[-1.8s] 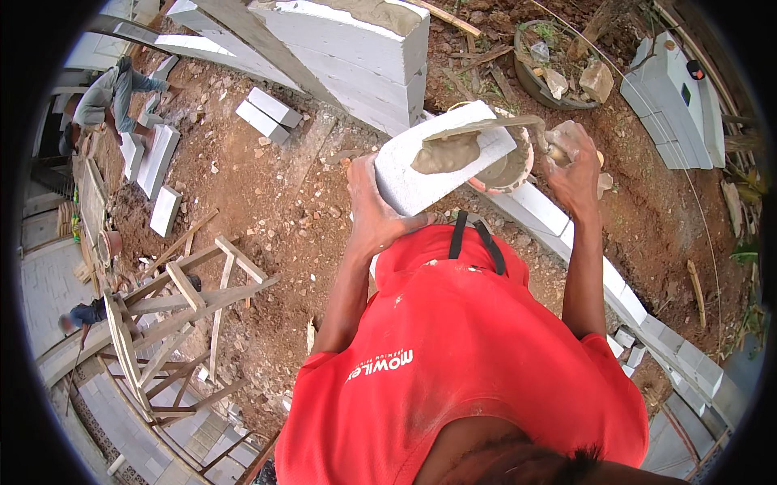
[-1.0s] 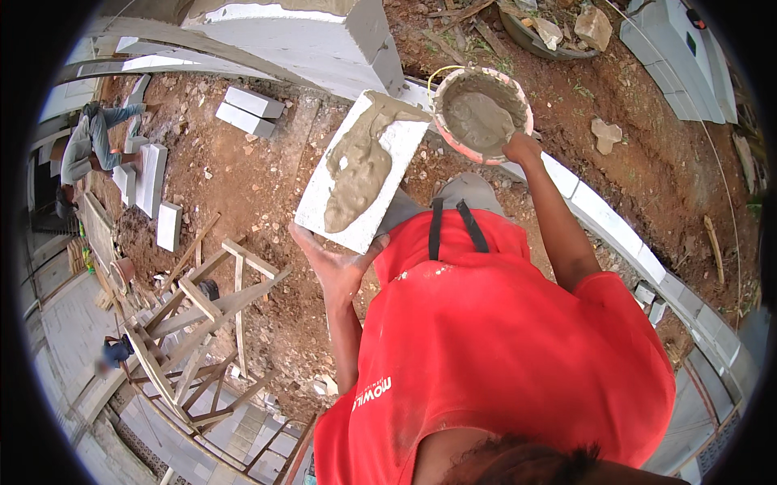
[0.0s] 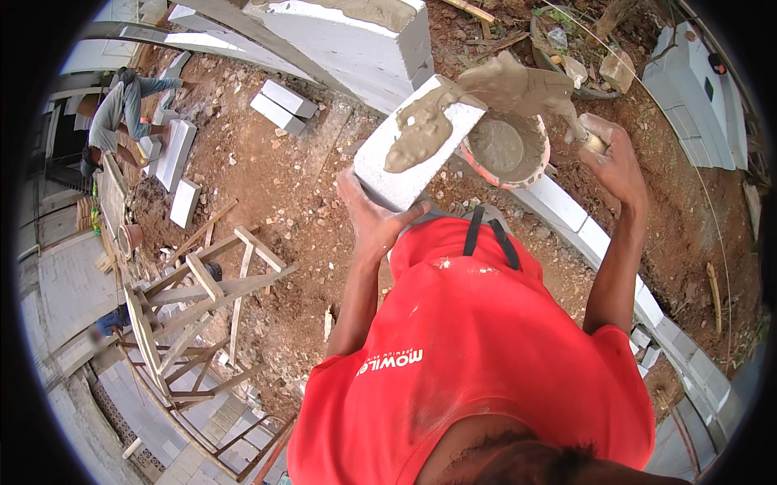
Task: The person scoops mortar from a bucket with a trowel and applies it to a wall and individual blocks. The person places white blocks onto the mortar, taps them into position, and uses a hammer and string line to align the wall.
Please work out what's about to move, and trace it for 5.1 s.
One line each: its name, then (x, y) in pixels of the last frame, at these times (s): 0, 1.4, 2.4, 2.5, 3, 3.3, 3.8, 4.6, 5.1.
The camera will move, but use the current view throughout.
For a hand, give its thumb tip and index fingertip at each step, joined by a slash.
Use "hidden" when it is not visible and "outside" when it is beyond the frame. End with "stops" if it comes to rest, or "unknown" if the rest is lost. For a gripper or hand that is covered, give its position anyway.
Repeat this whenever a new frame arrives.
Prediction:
white concrete block: (416, 142) (404, 152) (444, 176) (444, 172) (631, 94) (710, 147) (675, 58) hidden hidden
trowel with wooden handle: (549, 99) (506, 143) (523, 167) stops
left hand: (426, 206)/(365, 163) (424, 208)/(359, 172) (421, 256)/(368, 179) (420, 259)/(367, 175) unknown
right hand: (578, 151)/(574, 135) (544, 167)/(554, 177) (454, 215)/(448, 171) (455, 219)/(450, 173) (524, 178)/(533, 131) (605, 203)/(616, 151) (617, 265)/(670, 191) unknown

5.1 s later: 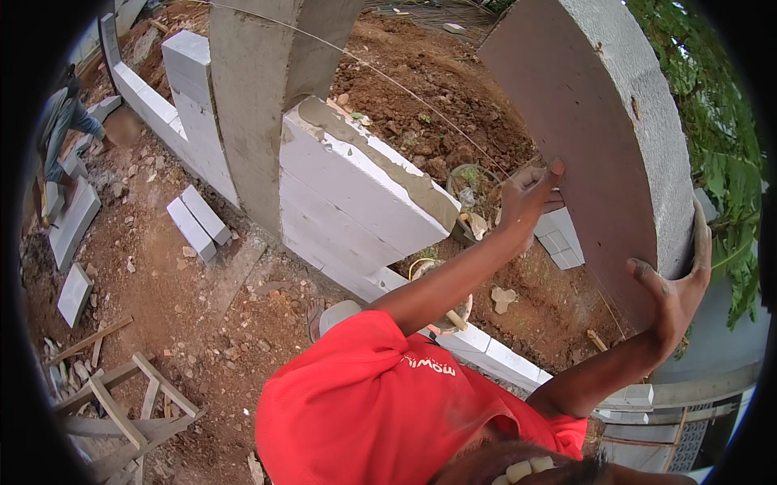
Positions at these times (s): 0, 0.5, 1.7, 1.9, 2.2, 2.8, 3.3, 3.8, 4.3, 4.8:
white concrete block: (601, 152) (449, 121) (405, 120) (402, 120) (389, 133) (390, 148) (397, 145) (420, 153) (429, 152) (483, 162)
left hand: (558, 165)/(556, 181) (417, 156)/(431, 177) (374, 153)/(380, 169) (375, 157)/(377, 171) (373, 172)/(370, 183) (371, 175)/(318, 139) (363, 164)/(314, 126) (396, 134)/(396, 71) (389, 137)/(385, 75) (421, 85)/(406, 74)
right hand: (641, 269)/(691, 198) (516, 157)/(515, 93) (454, 139)/(467, 83) (451, 141)/(460, 82) (442, 146)/(449, 89) (438, 150)/(446, 91) (426, 145)/(442, 85) (472, 202)/(486, 126) (472, 199)/(485, 126) (612, 324)/(613, 311)

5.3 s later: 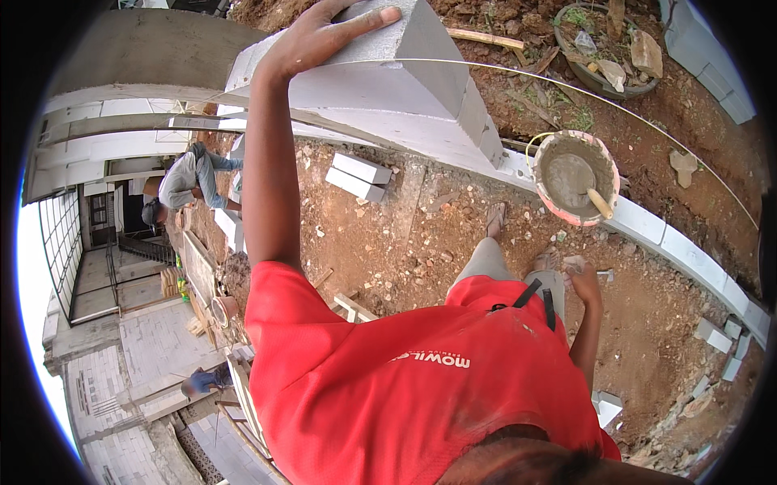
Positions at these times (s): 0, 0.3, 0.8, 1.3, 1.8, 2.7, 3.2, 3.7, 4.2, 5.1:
white concrete block: (364, 61) (376, 67) (396, 63) (426, 75) stops
left hand: (385, 9)/outside (395, 20)/(382, 3) (362, 18)/(360, 4) (519, 194)/(475, 163) (556, 259)/(558, 252) (721, 328)/(722, 330) (738, 362)/(738, 359) (698, 290)/(694, 284) unknown
right hand: (567, 266)/(567, 265) (587, 299)/(585, 298) (550, 277)/(545, 287) (555, 294)/(550, 293) (575, 317)/(569, 313) (623, 377)/(618, 372) (635, 384)/(631, 380) (690, 407)/(690, 405) (674, 408)/(673, 404) (706, 386)/(700, 388)

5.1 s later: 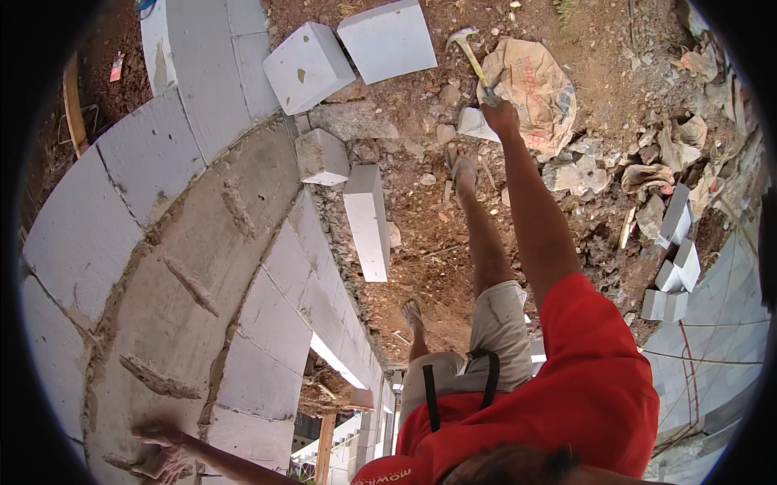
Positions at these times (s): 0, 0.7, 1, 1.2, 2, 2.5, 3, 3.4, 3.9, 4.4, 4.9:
claw hammer with yellow handle: (476, 65) (488, 80) (443, 213) (409, 291) (354, 406) (352, 414) (350, 440) (357, 446) (360, 455) (364, 452) (362, 448)
left hand: (133, 422)/(128, 453) (134, 419)/(129, 456) (170, 427)/(151, 443) (291, 458)/(274, 460) (436, 403)/(433, 396) (428, 400)/(431, 395) (413, 427)/(418, 420) (370, 458)/(375, 451) (361, 455)/(362, 451) stops
right hand: (479, 105)/(494, 106) (497, 95)/(512, 95) (454, 165)/(458, 174) (419, 245)/(426, 256) (361, 389)/(361, 384) (355, 401)/(356, 399) (355, 430)/(355, 428) (362, 438)/(363, 437) (365, 447)/(369, 446) (369, 442)/(371, 442) (368, 440)/(370, 439)

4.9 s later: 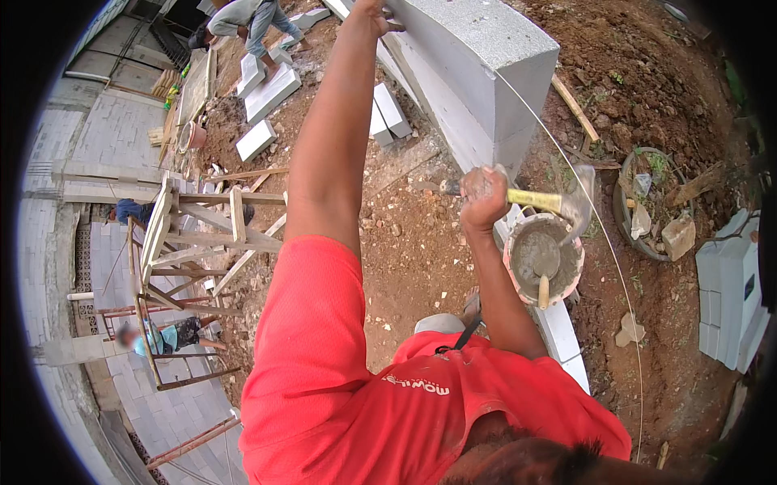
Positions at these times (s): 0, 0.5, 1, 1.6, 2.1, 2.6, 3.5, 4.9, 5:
white concrete block: (486, 61) (490, 54) (485, 48) (485, 37) (471, 31) (464, 29) (447, 24) (460, 55) (465, 54)
claw hammer with yellow handle: (534, 200) (539, 204) (530, 178) (522, 208) (520, 39) outside outside (545, 187) (517, 150)
left hand: outside outside outside outside (470, 6)/(411, 19) outside/(414, 12) outside/(418, 7) outside outside
right hand: (478, 165)/(478, 180) (489, 170)/(483, 178) (489, 161)/(487, 174) (506, 241)/(511, 237) (534, 136)/(533, 132) outside outside (520, 181)/(497, 195) (498, 168)/(480, 186)

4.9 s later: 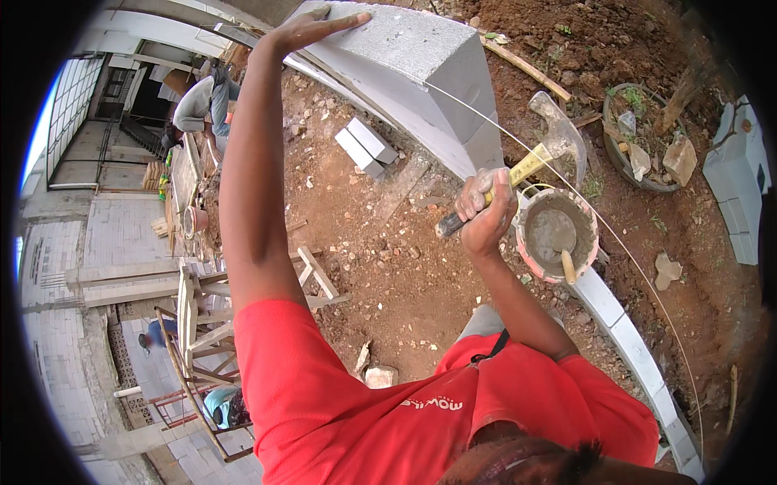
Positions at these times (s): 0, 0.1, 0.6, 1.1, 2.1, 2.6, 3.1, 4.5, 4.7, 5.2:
white concrete block: (407, 67) (411, 64) (398, 65) (392, 60) (382, 52) (407, 64) stops
claw hammer with yellow handle: (527, 166) (490, 140) (499, 163) (487, 151) (624, 325) (571, 365) (532, 389) hidden hidden hidden
left hand: (364, 19)/(327, 9) (361, 20)/(323, 8) (351, 30)/(317, 10) unknown
right hand: (501, 169)/(485, 190) (477, 163)/(467, 187) (468, 165)/(466, 178) (470, 164)/(471, 179) (615, 327)/(612, 330) (491, 403)/(485, 403) (521, 385)/(517, 386) (513, 395)/(510, 395) (524, 401)/(520, 401) (563, 397)/(559, 395)

